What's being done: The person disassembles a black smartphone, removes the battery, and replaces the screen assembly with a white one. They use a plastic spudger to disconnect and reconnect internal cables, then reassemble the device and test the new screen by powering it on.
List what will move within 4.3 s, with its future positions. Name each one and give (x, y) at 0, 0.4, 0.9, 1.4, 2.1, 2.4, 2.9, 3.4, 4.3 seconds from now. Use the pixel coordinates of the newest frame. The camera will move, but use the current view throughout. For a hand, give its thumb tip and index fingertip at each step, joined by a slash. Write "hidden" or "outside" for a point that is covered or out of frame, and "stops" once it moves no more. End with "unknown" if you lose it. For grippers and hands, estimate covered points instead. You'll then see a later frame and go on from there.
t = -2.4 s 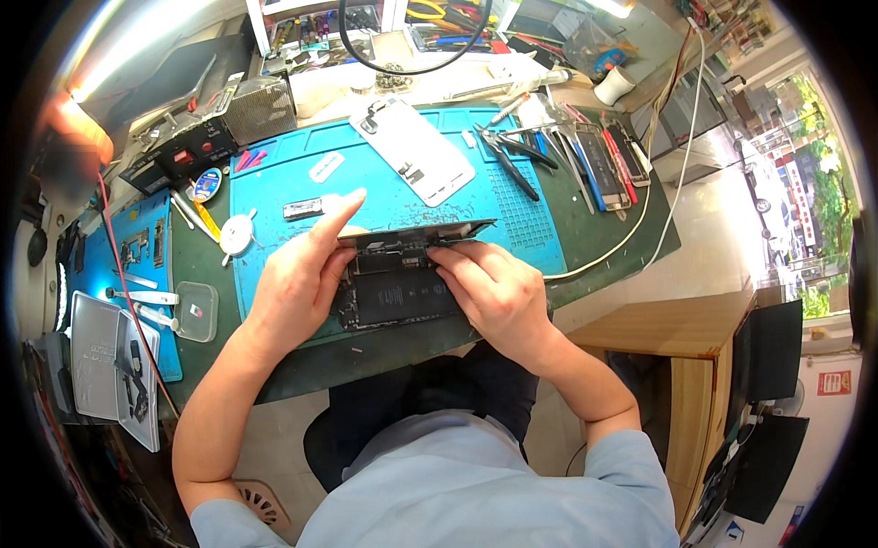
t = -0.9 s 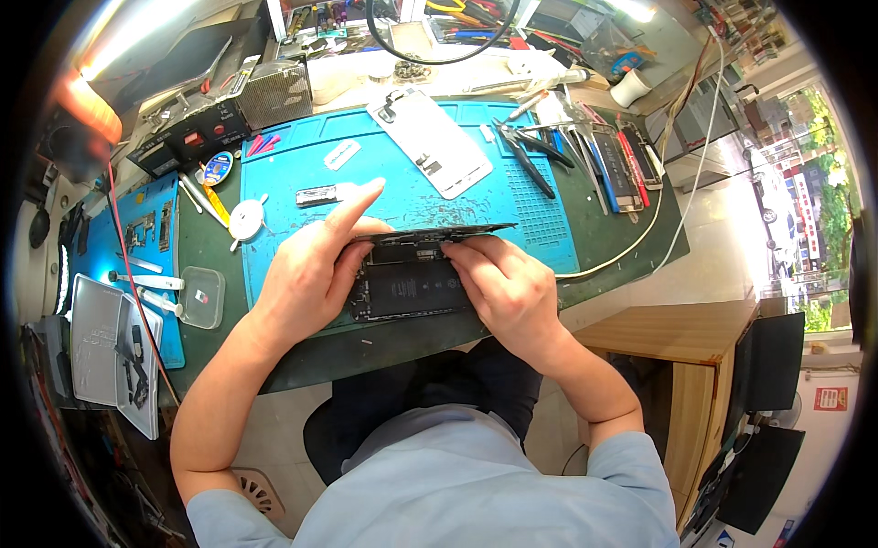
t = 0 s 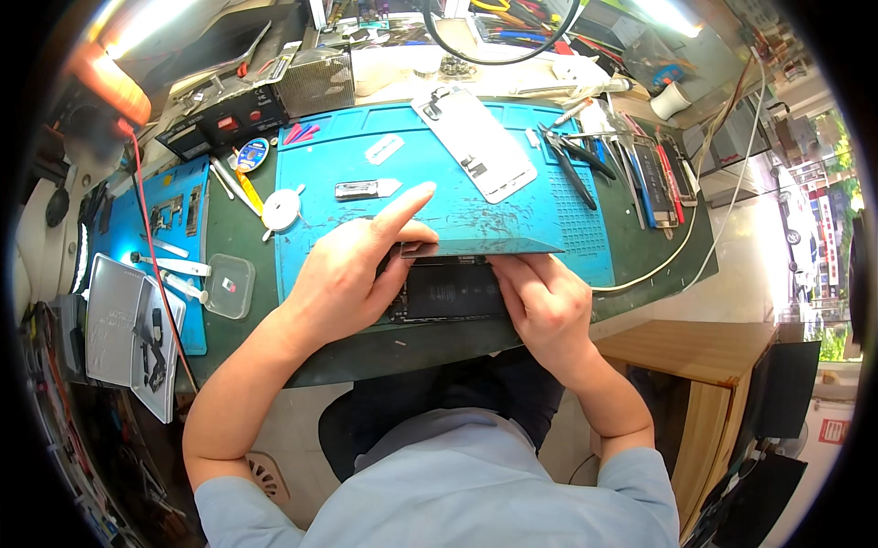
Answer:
black phone screen assembly: (477, 248) (477, 247) (481, 247) (480, 244) (477, 220) (476, 219) (476, 220) (478, 222) (470, 212)
left hand: (397, 257)/(427, 188) (405, 256)/(432, 186) (406, 258)/(433, 187) (406, 253)/(442, 196) (406, 241)/(421, 169) (406, 239)/(422, 168) (405, 239)/(423, 169) (403, 241)/(433, 187) (446, 283)/(458, 243)
right hand: (508, 271)/(498, 252) (507, 269)/(500, 252) (513, 271)/(498, 249) (507, 266)/(497, 250) (568, 276)/(572, 252) (545, 272)/(508, 257) (544, 261)/(501, 254) (547, 261)/(525, 241) (521, 235)/(523, 218)

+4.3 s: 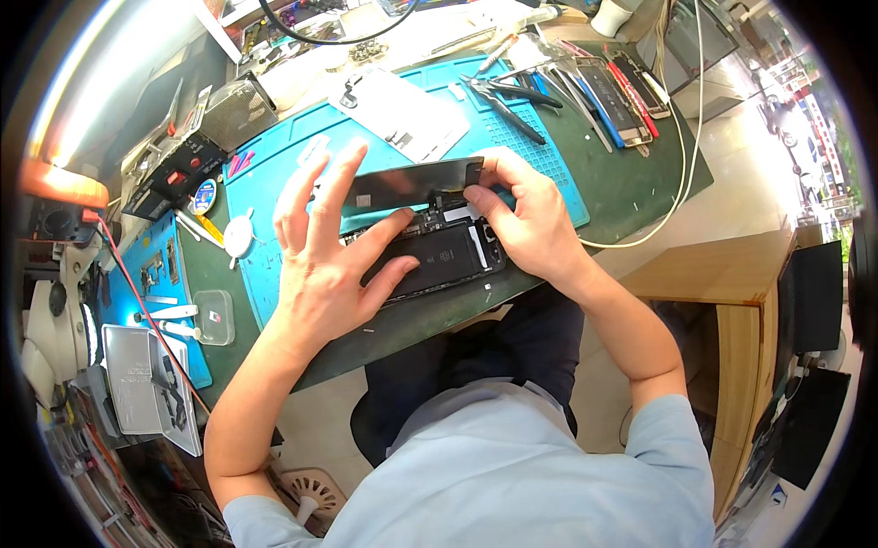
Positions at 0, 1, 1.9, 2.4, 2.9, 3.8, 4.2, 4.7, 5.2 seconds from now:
black phone screen assembly: (409, 185) (409, 191) (445, 180) (457, 175) (445, 180) (426, 187) stops
left hand: (403, 262)/(401, 219) (402, 270)/(404, 233) (439, 260)/(443, 188) (436, 259)/(431, 218) unknown
right hand: (469, 193)/(465, 175) (490, 227)/(452, 221) (525, 186)/(484, 195) (526, 190)/(488, 193) (493, 215)/(458, 212) (495, 211)/(463, 217) (592, 110)/(591, 95) (584, 127)/(597, 111) (590, 140)/(594, 124)

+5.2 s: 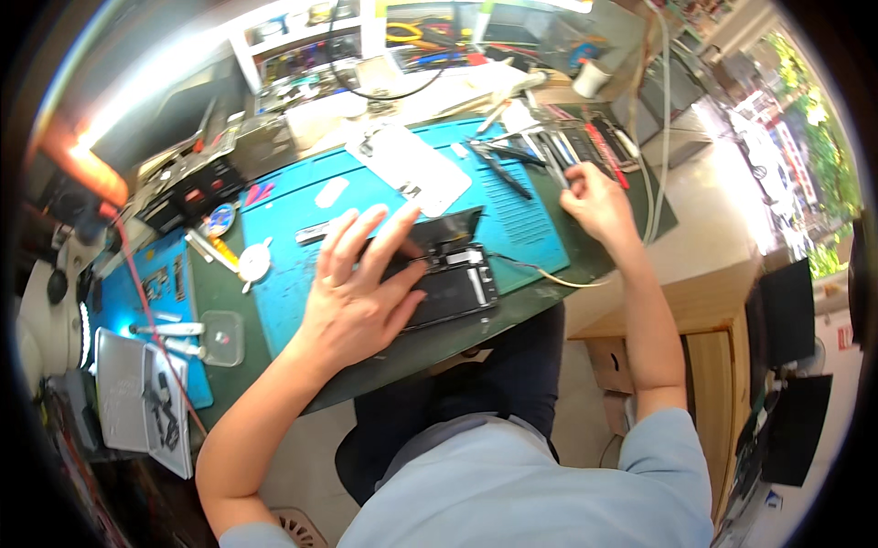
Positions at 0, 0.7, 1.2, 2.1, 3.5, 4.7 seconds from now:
metal tweezers: (554, 166) (502, 273) (467, 269) (468, 267) (465, 266) (457, 265)
left hand: (408, 299)/(419, 272) (405, 299)/(417, 271) (401, 293)/(413, 267) (399, 292)/(412, 268) (402, 283)/(416, 265) (380, 280)/(389, 257)
right hand: (568, 194)/(572, 179) (514, 282)/(506, 255) (477, 273)/(479, 264) (474, 267)/(477, 263) (476, 264)/(473, 256) (468, 262)/(466, 256)

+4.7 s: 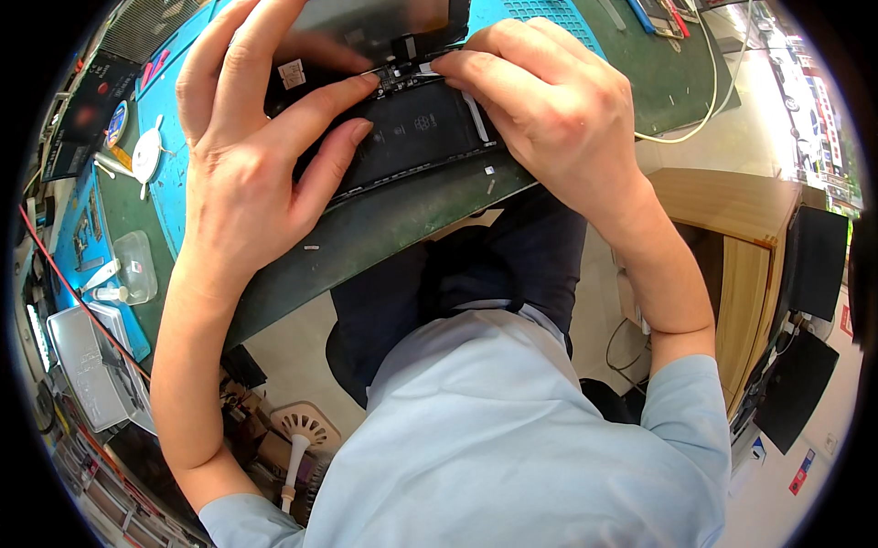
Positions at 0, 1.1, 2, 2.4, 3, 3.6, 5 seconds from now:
black phone screen assembly: (365, 34) (369, 36) (374, 12) outside outside outside outside
metal tweezers: (435, 77) (431, 79) (544, 11) hidden hidden hidden (622, 19)
left hand: (315, 124)/(322, 86) (319, 127)/(324, 89) (338, 131)/(354, 85) (325, 133)/(333, 69) (308, 107)/(278, 13) (297, 109)/(270, 9) (297, 43)/(298, 38)
right hand: (459, 79)/(453, 65) (481, 87)/(457, 58) (446, 28)/outside outside outside outside outside

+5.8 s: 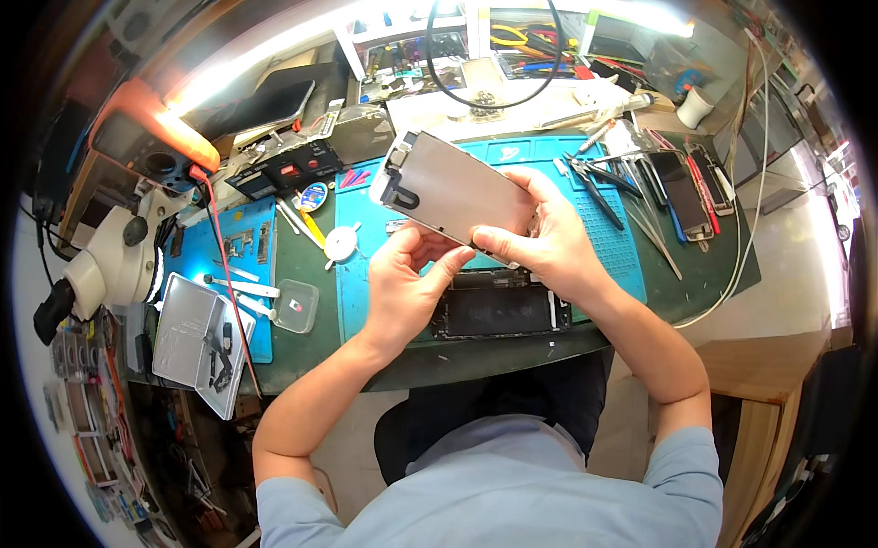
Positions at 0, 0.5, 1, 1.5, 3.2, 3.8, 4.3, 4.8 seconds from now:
white phone screen assembly: (456, 190) (485, 242) (484, 245) (495, 238) stops
left hand: (468, 252)/(462, 233) (468, 329)/(475, 305) (450, 261)/(443, 205) (438, 249)/(440, 220) (445, 239)/(445, 210) (448, 238)/(447, 213) (451, 242)/(450, 214) (450, 247)/(452, 213)
right hand: (479, 236)/(495, 179) (524, 262)/(523, 220) (526, 259)/(519, 222) (545, 344)/(552, 305) (542, 289)/(534, 267) (541, 286)/(534, 269) (533, 288)/(534, 268) (527, 300)/(534, 271)

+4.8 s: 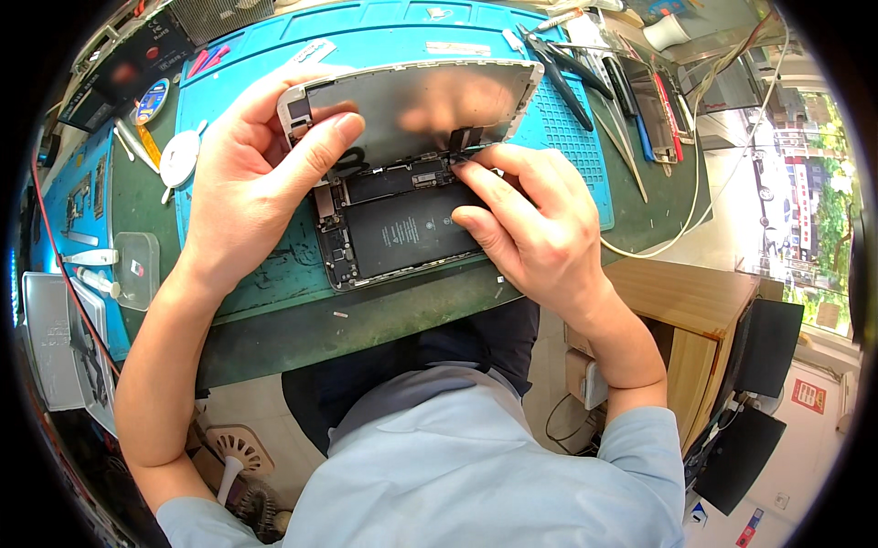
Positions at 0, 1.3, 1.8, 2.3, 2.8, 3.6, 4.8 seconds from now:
white phone screen assembly: (413, 114) (382, 112) (377, 108) (413, 111) (418, 114) stops
left hand: (341, 135)/(346, 84) (298, 128)/(301, 93) (292, 126)/(298, 85) (333, 136)/(341, 89) (346, 138)/(353, 93) stops
right hand: (460, 213)/(472, 171) (422, 254)/(461, 191) (422, 242)/(447, 182) (474, 220)/(485, 212) (475, 220)/(482, 207) (467, 225)/(471, 204) (467, 222)/(469, 203)

